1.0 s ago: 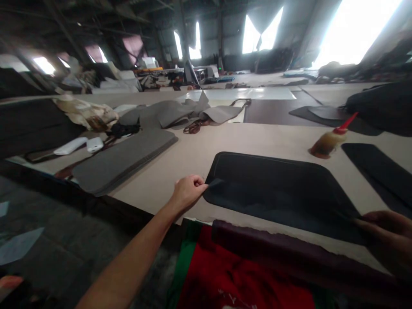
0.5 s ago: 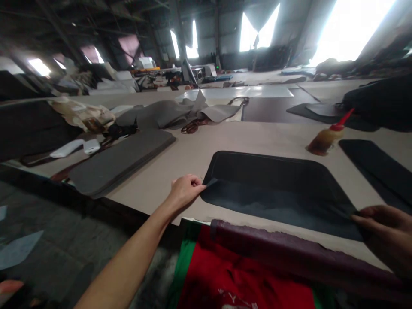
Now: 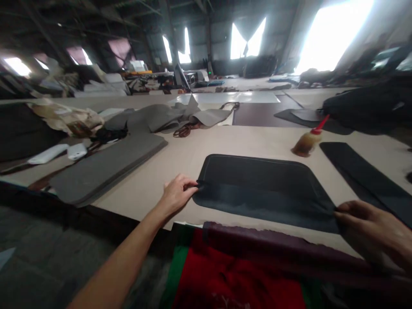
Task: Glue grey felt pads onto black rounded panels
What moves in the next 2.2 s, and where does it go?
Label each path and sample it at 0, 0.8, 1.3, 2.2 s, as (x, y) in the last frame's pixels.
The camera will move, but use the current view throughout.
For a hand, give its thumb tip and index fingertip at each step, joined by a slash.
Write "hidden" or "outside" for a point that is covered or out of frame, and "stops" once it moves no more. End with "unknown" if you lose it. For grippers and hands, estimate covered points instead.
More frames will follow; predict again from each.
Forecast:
left hand: (194, 189)/(196, 187) (216, 201)/(216, 192) (215, 201)/(216, 192) (143, 153)/(168, 154)

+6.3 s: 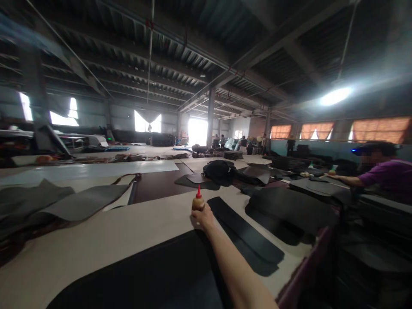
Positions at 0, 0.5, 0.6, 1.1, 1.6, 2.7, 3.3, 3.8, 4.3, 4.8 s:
glue bottle with red nozzle: hidden (183, 234) (185, 245) (194, 280) outside outside outside outside outside outside

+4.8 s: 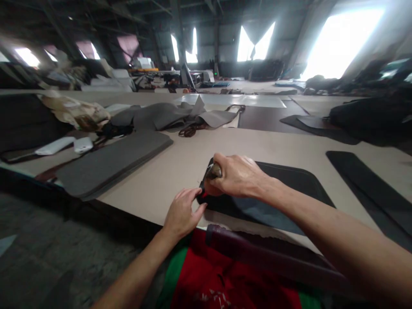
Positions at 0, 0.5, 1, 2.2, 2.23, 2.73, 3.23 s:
glue bottle with red nozzle: (211, 179) (222, 180) (216, 179) (313, 196) (318, 197) (409, 222) (390, 219)
right hand: (214, 179)/(218, 170) (224, 178)/(227, 170) (217, 179)/(220, 170) (320, 195)/(323, 188) (326, 196)/(330, 189) outside (399, 218)/(406, 213)

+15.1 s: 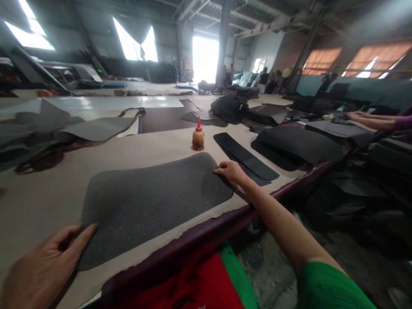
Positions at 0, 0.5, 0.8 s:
grey felt pad: (158, 203) (159, 202) (171, 196)

